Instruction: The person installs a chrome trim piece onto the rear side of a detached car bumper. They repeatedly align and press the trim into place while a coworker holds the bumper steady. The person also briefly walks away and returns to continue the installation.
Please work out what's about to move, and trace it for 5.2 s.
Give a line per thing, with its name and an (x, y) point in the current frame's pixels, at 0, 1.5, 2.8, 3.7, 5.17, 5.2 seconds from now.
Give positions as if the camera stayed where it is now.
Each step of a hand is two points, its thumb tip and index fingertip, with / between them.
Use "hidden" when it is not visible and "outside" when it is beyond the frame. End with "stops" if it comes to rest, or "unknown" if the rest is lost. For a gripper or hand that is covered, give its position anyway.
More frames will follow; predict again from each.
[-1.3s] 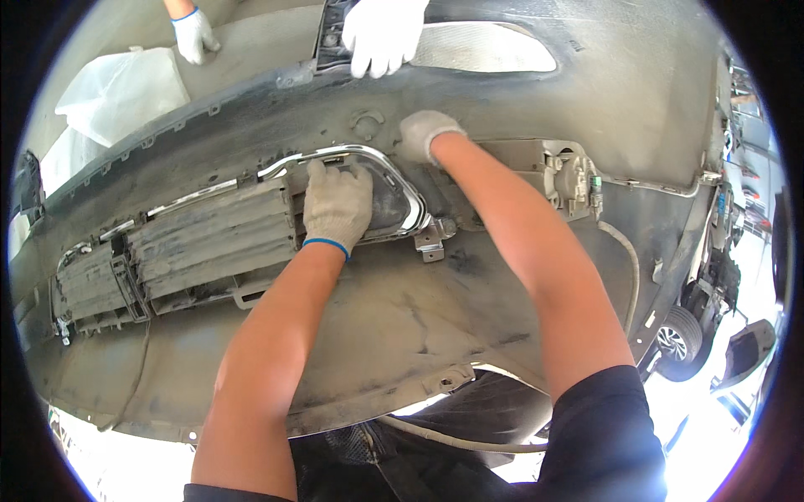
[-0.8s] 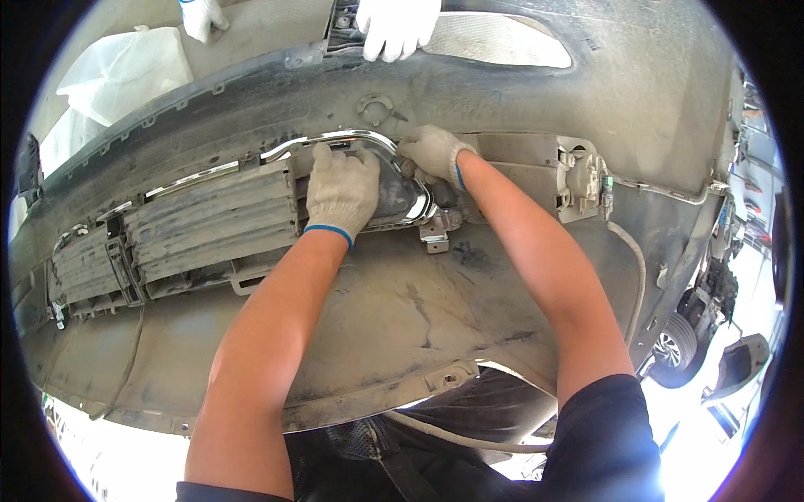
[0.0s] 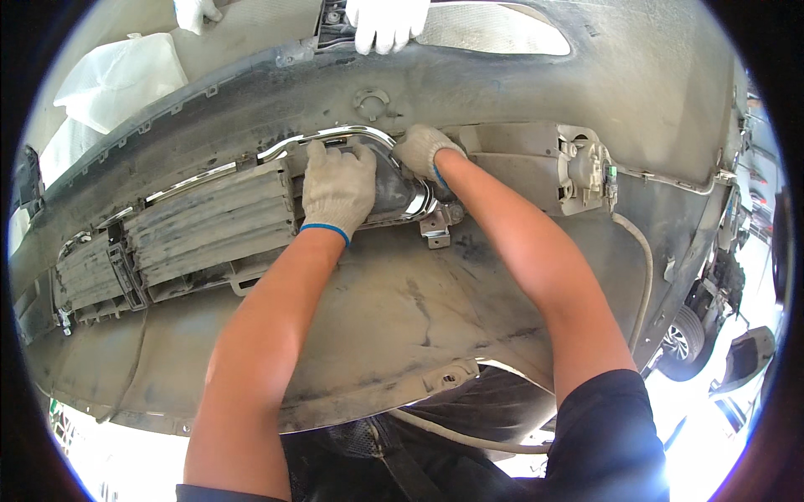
right hand: (396, 151)/(411, 156) (406, 159)/(401, 157) (406, 163)/(406, 161) stops

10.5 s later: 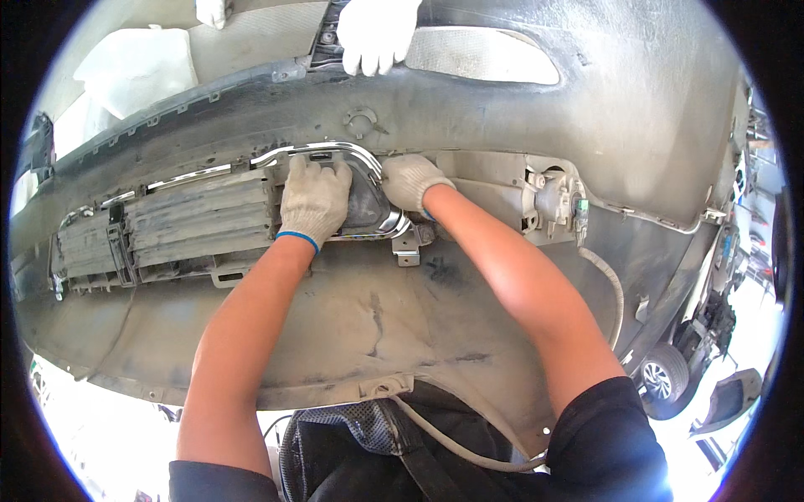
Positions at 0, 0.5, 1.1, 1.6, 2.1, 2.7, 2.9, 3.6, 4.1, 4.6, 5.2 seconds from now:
left hand: (334, 184)/(336, 161) (347, 152)/(345, 142) (354, 145)/(347, 139) (349, 144)/(343, 138) (352, 197)/(341, 194) (352, 202)/(342, 195) (354, 190)/(347, 182) (365, 195)/(351, 190) (364, 189)/(352, 180) (363, 193)/(347, 170) (363, 195)/(349, 170)
right hand: (394, 182)/(394, 181) (393, 183)/(390, 177) (381, 184)/(387, 178) (380, 182)/(388, 181) (391, 180)/(392, 170) (385, 174)/(389, 169) (372, 178)/(373, 172) (361, 187)/(372, 181) (352, 120)/(347, 124) (329, 140)/(318, 138) (326, 142)/(325, 137)

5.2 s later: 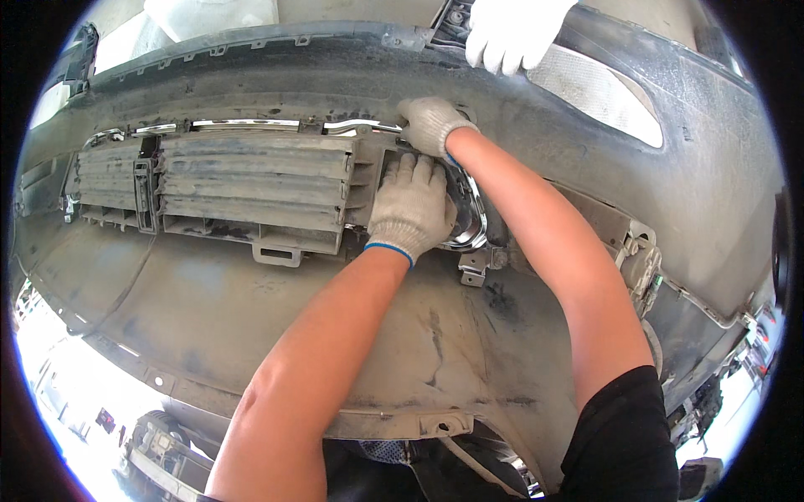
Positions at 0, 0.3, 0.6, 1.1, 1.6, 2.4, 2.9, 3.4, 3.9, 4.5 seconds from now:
right hand: (409, 128)/(407, 122) (411, 130)/(414, 127) (405, 129)/(405, 130) (421, 137)/(414, 126) (418, 136)/(422, 133) (408, 131)/(416, 132) (409, 142)/(416, 132) (409, 142)/(414, 136) (428, 135)/(430, 129) (416, 145)/(423, 141)

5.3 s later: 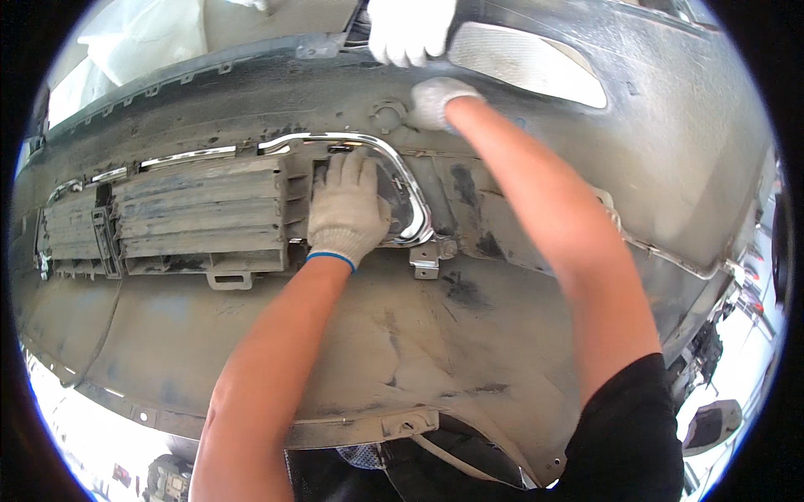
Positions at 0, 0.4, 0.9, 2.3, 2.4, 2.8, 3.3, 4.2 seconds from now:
dusty car bumper with chrome-trimmed grille: (357, 231) (357, 231) (357, 231) (277, 301) (279, 293) (307, 280) (303, 258) (287, 218)
left hand: (374, 199)/(367, 160) (369, 192)/(365, 156) (363, 190)/(369, 159) (168, 371)/(162, 358) (167, 372)/(163, 357) (174, 371)/(173, 365) (181, 372)/(181, 364) (116, 368)/(113, 352)
right hand: (421, 117)/(424, 112) (401, 123)/(406, 120) (609, 313)/(609, 300) (437, 167)/(446, 168) (432, 163)/(443, 163) (434, 166)/(438, 162) (389, 125)/(397, 127) (326, 129)/(334, 129)

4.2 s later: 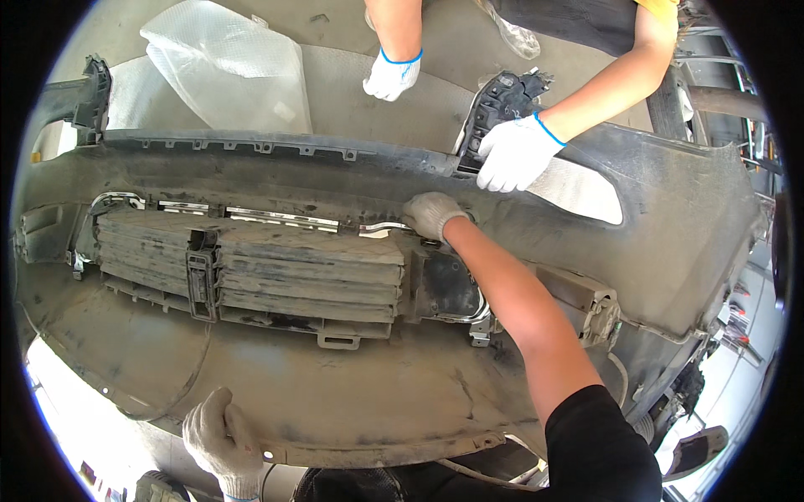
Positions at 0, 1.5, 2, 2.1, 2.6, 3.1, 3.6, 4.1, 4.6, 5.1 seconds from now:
dusty car bumper with chrome-trimmed grille: (392, 295) (379, 292) (375, 294) (375, 294) (374, 298) (455, 375) (461, 406) (434, 435) (352, 351) (390, 345)
left hand: (227, 412)/(224, 397) (230, 418)/(225, 401) (224, 419)/(221, 402) (234, 410)/(233, 394) (237, 394)/(238, 385) (219, 372)/(216, 361) (227, 370)/(220, 353) (218, 365)/(208, 342) (230, 360)/(219, 339) (213, 370)/(214, 363)
right hand: (408, 217)/(410, 215) (432, 226)/(425, 223) (421, 222)/(413, 218) (429, 223)/(425, 218) (556, 349)/(566, 331) (594, 449)/(597, 437) (599, 434)/(599, 421) (619, 443)/(620, 427) (623, 419)/(622, 400) (488, 275)/(483, 259)

